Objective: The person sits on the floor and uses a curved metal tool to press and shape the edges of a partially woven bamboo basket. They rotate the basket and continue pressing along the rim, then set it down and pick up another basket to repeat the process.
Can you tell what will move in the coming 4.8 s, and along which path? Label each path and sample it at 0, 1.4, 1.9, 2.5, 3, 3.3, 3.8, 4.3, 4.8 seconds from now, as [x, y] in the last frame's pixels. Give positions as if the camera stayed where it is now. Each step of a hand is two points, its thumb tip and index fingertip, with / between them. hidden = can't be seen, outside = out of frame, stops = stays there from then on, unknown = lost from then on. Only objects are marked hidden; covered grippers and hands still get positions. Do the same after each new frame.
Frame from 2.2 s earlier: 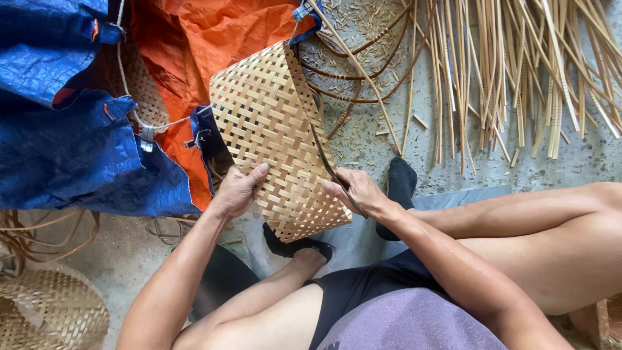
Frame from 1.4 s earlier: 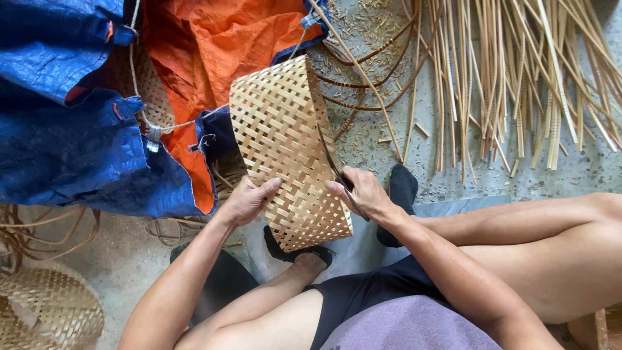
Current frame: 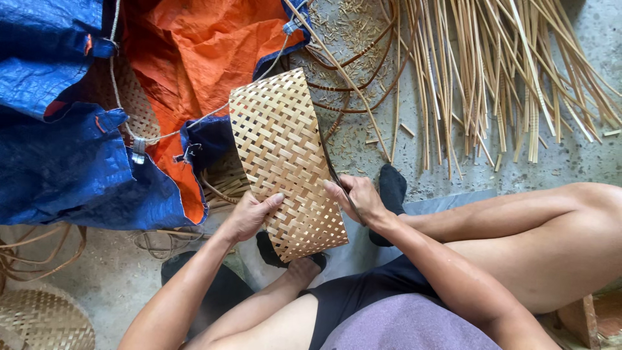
woven bamboo basket ring: [287, 163] [297, 187] [239, 148] [238, 132] [238, 133] [248, 135] [258, 144] [267, 152] [273, 157]
dark curved metal scissors: [335, 177] [345, 172] [320, 185] [323, 190] [323, 191] [324, 188] [323, 186] [327, 184] [328, 176]
left hand: [278, 197]/[284, 195] [284, 248]/[299, 219] [225, 166]/[235, 153] [238, 170]/[245, 159] [242, 175]/[250, 166] [254, 180]/[259, 182] [262, 193]/[271, 191] [271, 202]/[280, 195] [277, 209]/[286, 208]
right hand: [327, 185]/[344, 194] [339, 179]/[345, 193] [319, 205]/[325, 203] [317, 205]/[332, 200] [317, 201]/[336, 203] [319, 198]/[328, 201] [319, 197]/[337, 202] [322, 189]/[334, 197] [320, 183]/[341, 191]

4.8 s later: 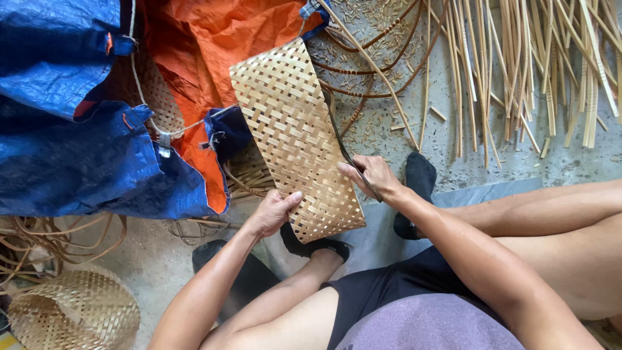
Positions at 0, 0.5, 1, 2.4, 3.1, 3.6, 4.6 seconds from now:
woven bamboo basket ring: [294, 141] [301, 147] [308, 155] [266, 161] [278, 161] [294, 167] [319, 181]
dark curved metal scissors: [350, 161] [349, 157] [350, 150] [334, 182] [343, 193] [353, 195] [364, 193]
left hand: [297, 194]/[307, 193] [304, 199]/[309, 200] [307, 209]/[316, 206] [227, 155]/[230, 138] [260, 170]/[267, 166] [276, 181]/[286, 177] [303, 202]/[316, 202]
right hand: [342, 168]/[363, 178] [340, 161]/[358, 171] [342, 153]/[349, 164] [328, 199]/[345, 194] [338, 209]/[358, 210] [347, 203]/[358, 208] [356, 198]/[370, 206]

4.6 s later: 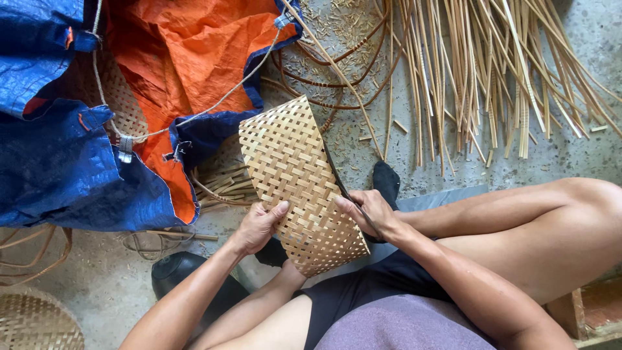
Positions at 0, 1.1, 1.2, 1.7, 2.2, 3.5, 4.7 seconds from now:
woven bamboo basket ring: [299, 185] [314, 191] [317, 195] [313, 191] [312, 191] [267, 159] [275, 167]
dark curved metal scissors: [345, 194] [359, 195] [359, 191] [357, 196] [357, 197] [341, 208] [341, 203]
left hand: [285, 206]/[297, 206] [300, 218]/[311, 219] [303, 220]/[312, 223] [300, 219]/[310, 220] [299, 221]/[310, 220] [254, 183]/[262, 181] [269, 207]/[278, 206]
right hand: [338, 199]/[350, 207] [348, 200]/[358, 205] [347, 196]/[358, 202] [350, 204]/[364, 210] [349, 205]/[362, 212] [332, 220]/[349, 218] [333, 210]/[355, 214]

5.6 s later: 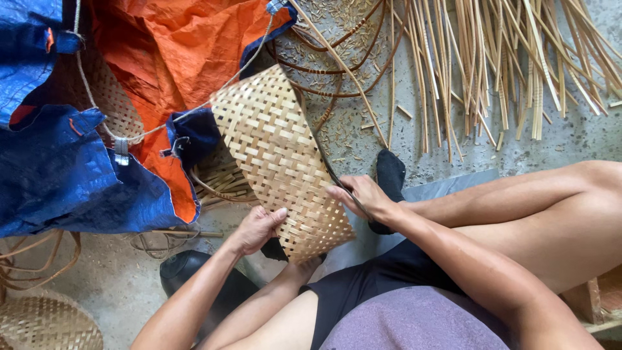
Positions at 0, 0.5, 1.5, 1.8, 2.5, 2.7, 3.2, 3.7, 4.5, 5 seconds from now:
woven bamboo basket ring: [280, 163] [284, 171] [249, 153] [252, 153] [251, 165] [232, 161] outside outside outside hidden
dark curved metal scissors: [338, 183] [338, 183] [319, 210] [321, 208] [332, 208] [340, 183] [339, 160] [300, 169] [324, 158] [285, 143]
left hand: [283, 211]/[292, 214] [290, 219]/[295, 226] [201, 196]/[215, 176] [206, 195]/[219, 178] [220, 183]/[225, 162] [210, 189]/[215, 162] [24, 340]/[15, 320] outside outside [196, 276]/[186, 245]
right hand: [329, 192]/[348, 198] [329, 189]/[348, 195] [324, 219]/[339, 207] [326, 219]/[341, 207] [328, 225]/[339, 217] [340, 206]/[347, 212] [330, 184]/[335, 186] [293, 187]/[307, 188] [322, 179]/[327, 179] [285, 159]/[290, 151]

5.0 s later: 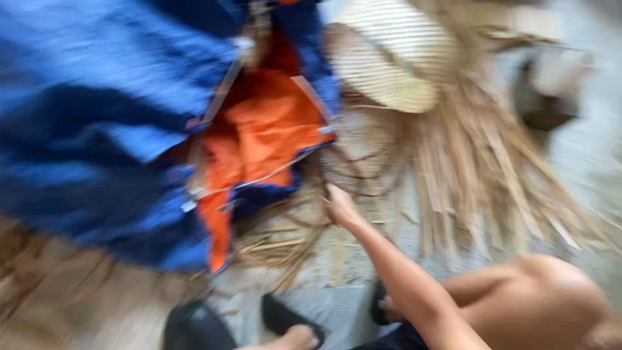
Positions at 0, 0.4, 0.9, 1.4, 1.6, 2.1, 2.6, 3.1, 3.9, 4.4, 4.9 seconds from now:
dark curved metal scissors: [326, 185] [414, 46] [445, 26] [430, 186] [420, 175] [352, 224] [351, 229] [353, 229] [356, 221] [358, 220] [361, 213]
woven bamboo basket ring: [389, 55] [413, 40] [429, 60] [379, 122] [335, 135] [307, 195] [310, 193] [313, 193] [318, 196] [322, 200] [329, 206]
left hand: [242, 241]/[242, 221] [254, 199]/[256, 190] [286, 163]/[293, 164] [358, 137]/[361, 129] [328, 163]/[335, 152] [296, 209]/[303, 203] [300, 212]/[306, 207] [304, 213]/[309, 208] [308, 220]/[315, 219] [313, 224]/[319, 224] [320, 233]/[327, 233]
right hand: [322, 196]/[327, 192] [434, 56]/[431, 62] [468, 38]/[471, 37] [417, 195]/[436, 185] [407, 195]/[423, 196] [348, 231]/[351, 230] [347, 234]/[350, 242] [347, 232]/[352, 240] [349, 225]/[362, 235] [351, 223]/[365, 234] [354, 218]/[368, 229]

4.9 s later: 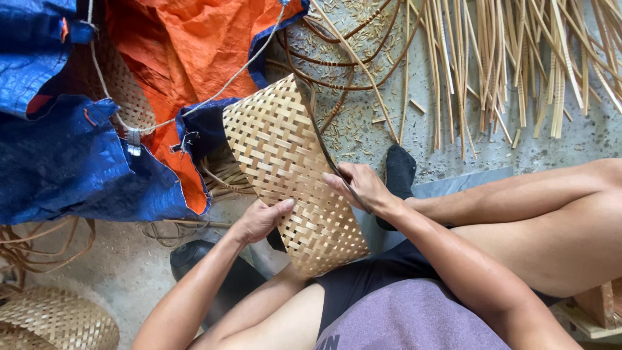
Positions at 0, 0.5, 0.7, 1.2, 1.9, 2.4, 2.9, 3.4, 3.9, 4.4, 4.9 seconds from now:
dark curved metal scissors: [335, 169] [338, 165] [341, 171] [334, 184] [353, 193] [364, 206] [359, 201] [362, 209] [364, 206] [368, 204] [365, 200]
woven bamboo basket ring: [292, 175] [297, 182] [291, 180] [270, 141] [284, 148] [293, 157] [290, 157] [293, 158] [297, 160] [306, 169] [309, 173]
left hand: [288, 202]/[298, 195] [291, 211]/[301, 206] [234, 188]/[264, 171] [249, 163]/[250, 142] [275, 182]/[286, 168] [286, 192]/[296, 182] [278, 190]/[287, 180] [284, 190]/[293, 176] [287, 195]/[294, 177] [300, 208]/[312, 198] [304, 215]/[314, 209]
right hand: [327, 179]/[346, 185] [329, 172]/[346, 181] [335, 183]/[348, 189] [330, 198]/[341, 194] [348, 210]/[367, 210] [362, 231]/[372, 211] [355, 221]/[361, 203] [354, 220]/[357, 204] [355, 220]/[374, 220] [359, 217]/[378, 219] [360, 210]/[377, 218]

